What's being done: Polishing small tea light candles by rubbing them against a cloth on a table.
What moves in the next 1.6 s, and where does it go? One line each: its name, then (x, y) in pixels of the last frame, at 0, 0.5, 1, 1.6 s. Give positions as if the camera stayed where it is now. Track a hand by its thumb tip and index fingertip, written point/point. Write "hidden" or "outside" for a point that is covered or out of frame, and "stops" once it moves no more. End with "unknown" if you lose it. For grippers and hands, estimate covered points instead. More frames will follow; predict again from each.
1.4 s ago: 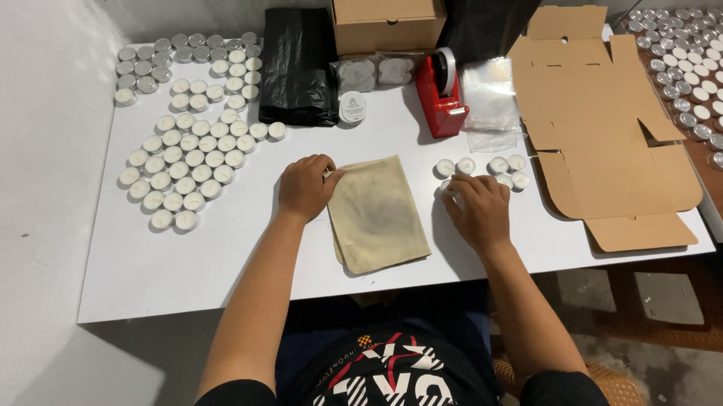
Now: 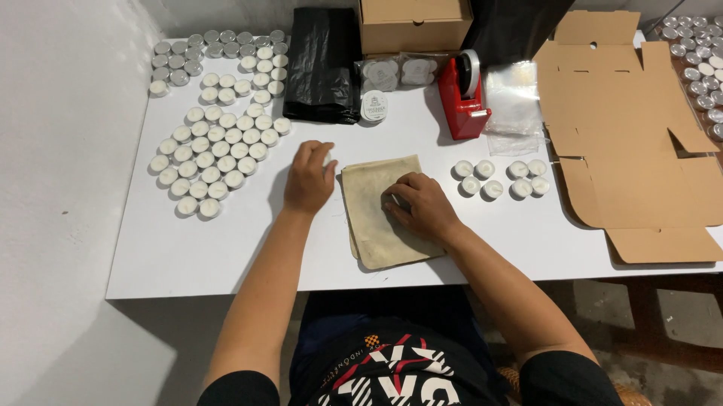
white tea light candle: (394, 201) (381, 202) (382, 193) (388, 216)
left hand: (332, 162)/(331, 146) (388, 227)/(378, 175) (384, 237)/(374, 177) (384, 236)/(375, 176)
right hand: (390, 203)/(389, 192) (391, 216)/(388, 186) (381, 205)/(379, 188) (390, 228)/(380, 209)

